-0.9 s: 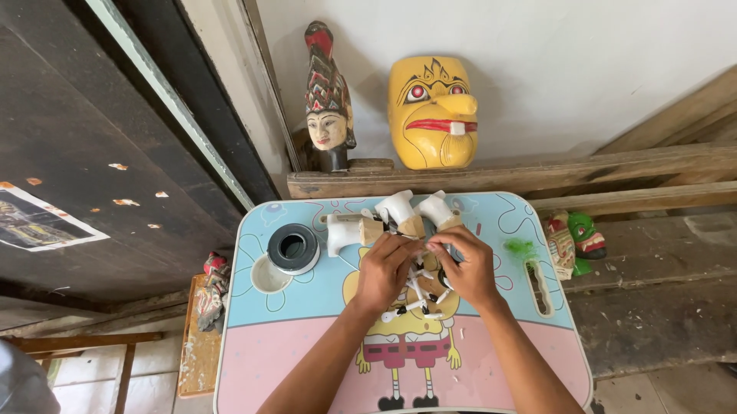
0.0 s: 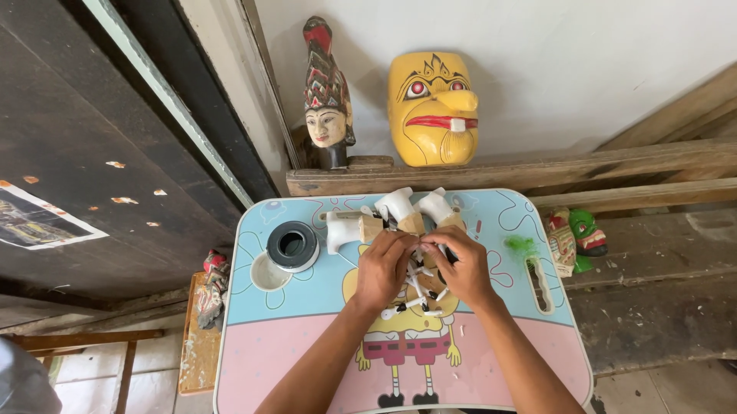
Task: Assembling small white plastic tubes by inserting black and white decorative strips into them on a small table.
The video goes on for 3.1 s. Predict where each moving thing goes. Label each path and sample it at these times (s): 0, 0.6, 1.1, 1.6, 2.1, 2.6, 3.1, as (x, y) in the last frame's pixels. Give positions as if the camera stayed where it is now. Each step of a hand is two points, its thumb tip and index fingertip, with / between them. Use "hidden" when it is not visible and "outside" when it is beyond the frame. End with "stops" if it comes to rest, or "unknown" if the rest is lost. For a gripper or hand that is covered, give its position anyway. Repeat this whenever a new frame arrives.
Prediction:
small white tube with black tip: hidden hidden (415, 265) (412, 243) stops
left hand: (416, 244)/(418, 246) (428, 316)/(404, 304) (424, 267)/(416, 265) (412, 247)/(413, 244) stops
right hand: (425, 242)/(420, 241) (442, 234)/(439, 236) (432, 241)/(430, 241) (427, 243)/(424, 240) (424, 244)/(419, 243) (423, 245)/(418, 243) (426, 248)/(422, 252)

